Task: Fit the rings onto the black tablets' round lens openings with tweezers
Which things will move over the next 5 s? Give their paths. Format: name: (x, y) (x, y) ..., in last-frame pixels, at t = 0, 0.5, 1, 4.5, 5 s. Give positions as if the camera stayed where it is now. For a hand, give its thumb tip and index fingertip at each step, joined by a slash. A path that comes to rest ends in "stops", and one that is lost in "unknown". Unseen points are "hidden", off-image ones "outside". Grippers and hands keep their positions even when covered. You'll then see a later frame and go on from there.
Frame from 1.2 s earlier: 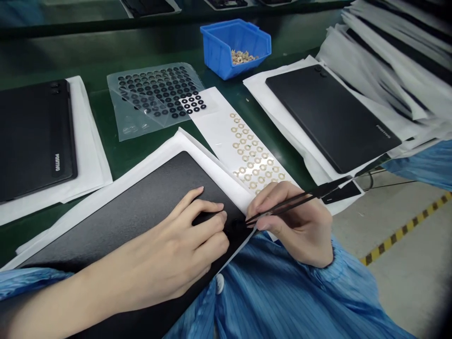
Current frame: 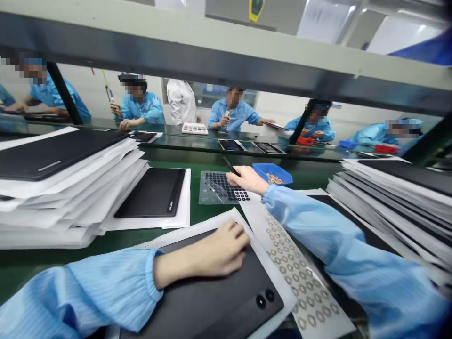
black tweezers: (232, 169) (251, 223) (247, 215) (298, 215) (294, 217)
black tablet on white foam sheet: (201, 290) (205, 289) (218, 271) hidden hidden
left hand: (241, 254)/(244, 250) (225, 219)/(218, 218) (224, 214)/(214, 216) unknown
right hand: (227, 176)/(230, 184) (242, 233)/(252, 237) (244, 216)/(243, 219) (284, 207)/(284, 216) (277, 212)/(282, 221)

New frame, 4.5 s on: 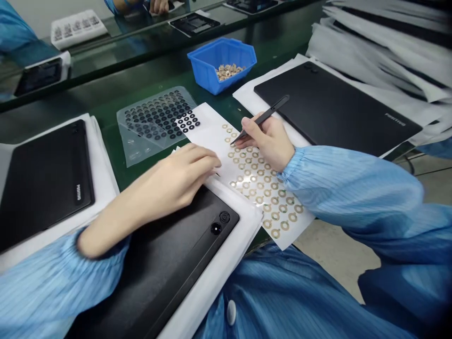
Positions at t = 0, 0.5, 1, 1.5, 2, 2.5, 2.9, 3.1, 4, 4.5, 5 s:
black tweezers: (261, 119) (257, 124) (252, 131) (249, 179) (249, 177) (253, 176) (273, 189) (277, 189) (271, 191) (224, 23) (142, 110)
black tablet on white foam sheet: hidden (156, 260) (156, 260) (156, 260) (148, 240) (147, 237) (145, 236) (145, 236) (146, 254) (140, 255) (152, 257)
small gold ring: hidden hidden (230, 156) (224, 218) (222, 217) (223, 216) (222, 215) (223, 213) (221, 230) hidden hidden
right hand: (239, 114)/(245, 129) (232, 128)/(243, 136) (231, 130)/(242, 136) (233, 182)/(240, 193) (230, 181)/(239, 189) (231, 183)/(240, 190) (238, 203)/(241, 200) (244, 204)/(246, 199) (248, 201)/(248, 204) (218, 29)/(214, 26) (143, 121)/(156, 121)

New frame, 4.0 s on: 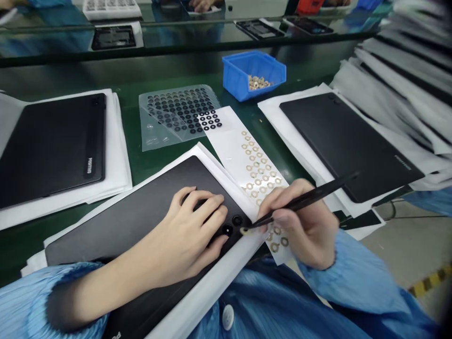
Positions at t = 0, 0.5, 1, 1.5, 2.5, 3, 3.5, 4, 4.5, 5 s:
black tweezers: (304, 201) (272, 35) (172, 97) (181, 111) (197, 97) (197, 98) (197, 96) (196, 94) (166, 89) (165, 105)
clear plastic sheet of black rings: (179, 115) (179, 115) (179, 115) (179, 115) (176, 114) (175, 115) (174, 116) (173, 107) (169, 109) (167, 106)
left hand: (224, 232)/(226, 214) (218, 233)/(222, 223) (204, 205)/(206, 192) (175, 156)/(173, 145) (143, 93)/(140, 96) (146, 104)/(139, 101) (146, 112)/(144, 118) (152, 102)/(159, 109) (160, 114)/(165, 118) (158, 111)/(163, 115)
right hand: (276, 206)/(276, 209) (265, 39)/(263, 35) (171, 108)/(183, 110) (176, 121)/(180, 116) (193, 105)/(196, 97) (193, 105)/(197, 97) unknown

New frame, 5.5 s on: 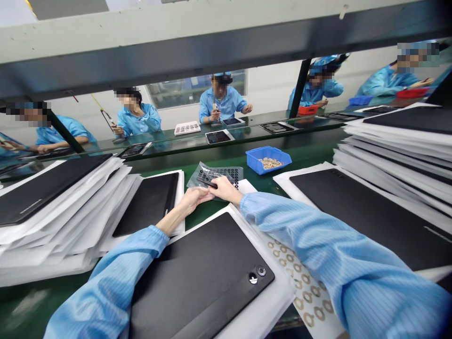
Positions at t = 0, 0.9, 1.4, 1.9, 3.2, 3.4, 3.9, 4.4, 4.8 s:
black tweezers: (210, 184) (214, 174) (269, 243) (269, 247) (291, 246) stops
black tablet on white foam sheet: (199, 279) (199, 279) (193, 289) (193, 283) (192, 272) (191, 273) (192, 276) stops
left hand: (208, 183)/(210, 185) (208, 210)/(194, 220) (236, 252)/(225, 260) (237, 250)/(225, 259) (245, 278)/(266, 274) (245, 278)/(266, 275) (244, 280)/(256, 282) (244, 282)/(251, 285) (244, 280)/(249, 286)
right hand: (205, 189)/(207, 185) (212, 187)/(218, 188) (262, 265)/(267, 270) (264, 267)/(270, 273) (272, 254)/(270, 254) (272, 253)/(270, 253) (272, 253)/(270, 257) stops

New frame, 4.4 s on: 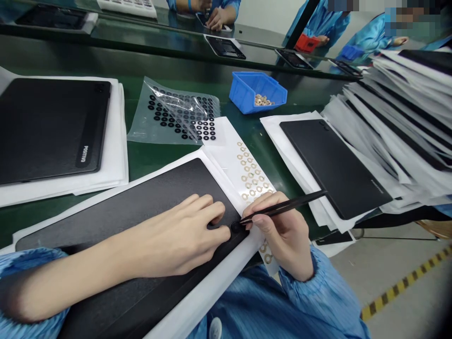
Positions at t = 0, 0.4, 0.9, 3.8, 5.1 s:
black tweezers: (284, 206) (284, 208) (304, 171) (287, 135) hidden
right hand: (254, 212)/(252, 217) (253, 214)/(252, 218) (256, 180)/(258, 190) (272, 114)/(257, 148) unknown

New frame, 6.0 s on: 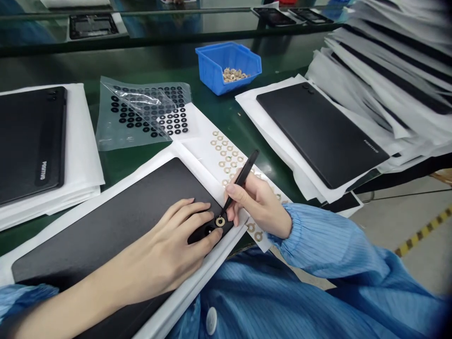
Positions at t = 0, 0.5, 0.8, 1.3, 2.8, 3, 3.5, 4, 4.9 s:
black tweezers: (240, 182) (240, 183) (247, 184) (251, 186) outside outside (146, 80) (130, 94) (131, 102)
black tablet on white foam sheet: (131, 240) (130, 240) (130, 239) (135, 231) (111, 259) (113, 268) (116, 274) stops
left hand: (202, 244)/(223, 234) (201, 245)/(222, 234) (206, 244)/(223, 226) (204, 238)/(226, 225) (198, 231)/(213, 227) (197, 231)/(209, 228) (117, 134)/(115, 122) (114, 114)/(109, 111) (118, 100)/(122, 104)
right hand: (222, 185)/(230, 190) (221, 186)/(230, 191) (226, 193)/(231, 199) (230, 195)/(233, 200) (248, 11)/(257, 30) (235, 12)/(232, 10) (147, 93)/(155, 97) (119, 103)/(125, 99) (120, 109)/(130, 112)

